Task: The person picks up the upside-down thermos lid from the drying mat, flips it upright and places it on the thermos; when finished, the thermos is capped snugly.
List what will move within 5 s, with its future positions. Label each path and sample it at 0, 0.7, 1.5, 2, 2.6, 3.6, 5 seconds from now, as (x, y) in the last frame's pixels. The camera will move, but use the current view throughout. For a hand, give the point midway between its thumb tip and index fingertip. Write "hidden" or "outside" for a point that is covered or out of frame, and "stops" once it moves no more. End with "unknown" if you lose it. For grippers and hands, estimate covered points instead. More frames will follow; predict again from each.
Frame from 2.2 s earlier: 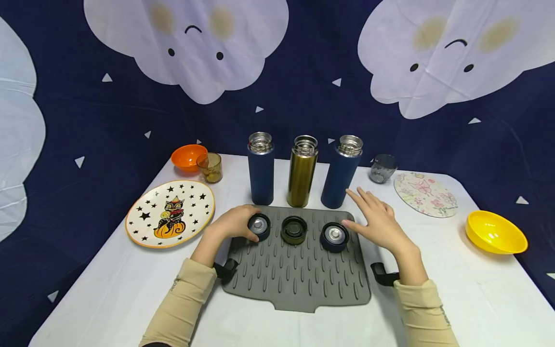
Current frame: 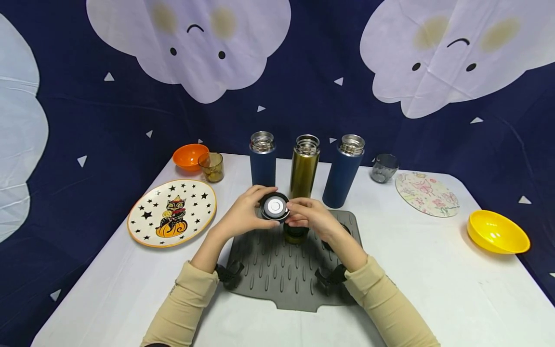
dark blue thermos lid: (274, 207) (274, 204) (268, 203) (241, 153) (257, 132) (260, 134) (262, 139)
left hand: (278, 206) (269, 195) (272, 201) (247, 154) (261, 129) (263, 130) (258, 130)
right hand: (288, 205) (285, 203) (278, 212) (275, 181) (270, 162) (264, 159) (265, 159)

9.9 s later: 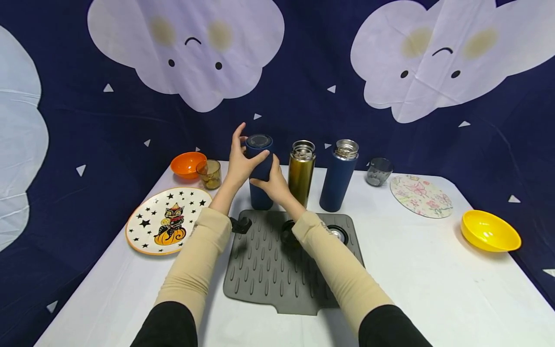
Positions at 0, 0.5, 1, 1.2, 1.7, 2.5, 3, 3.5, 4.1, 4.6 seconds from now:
left hand: (256, 137) (254, 140) (259, 144) (260, 145) (260, 144) (260, 146) (257, 151) (268, 184) (298, 224) (296, 231)
right hand: (263, 165) (262, 165) (263, 165) (263, 165) (263, 164) (283, 186) (318, 201) (343, 208) (344, 216) (345, 218)

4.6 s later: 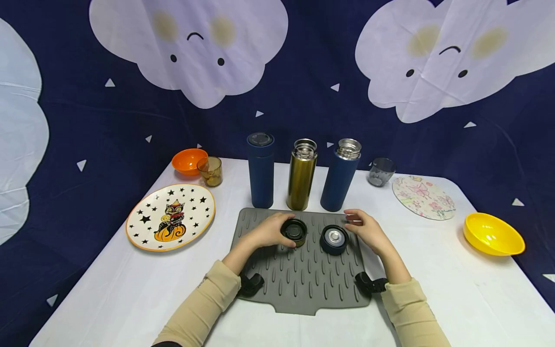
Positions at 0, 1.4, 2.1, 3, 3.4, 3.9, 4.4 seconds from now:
gold thermos lid: (294, 232) (299, 196) (299, 196) (301, 191) (297, 188) (303, 143) (306, 141)
left hand: (296, 230) (301, 197) (301, 194) (302, 193) (298, 185) (303, 142) (307, 138)
right hand: (346, 218) (320, 196) (311, 198) (307, 203) (310, 195) (312, 172) (305, 164)

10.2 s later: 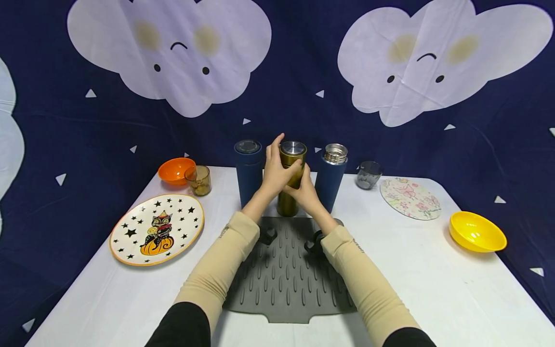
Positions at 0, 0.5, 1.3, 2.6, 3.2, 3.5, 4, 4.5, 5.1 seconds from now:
dark blue thermos lid: hidden hidden hidden (325, 245) (325, 243) (324, 243) (322, 239) (318, 211) (308, 198)
left hand: (292, 146) (291, 147) (296, 149) (298, 180) (329, 239) (326, 242) (326, 239) (320, 211) (309, 199)
right hand: (293, 171) (293, 172) (293, 171) (335, 216) (336, 224) (337, 225) (335, 225) (335, 225) (326, 197)

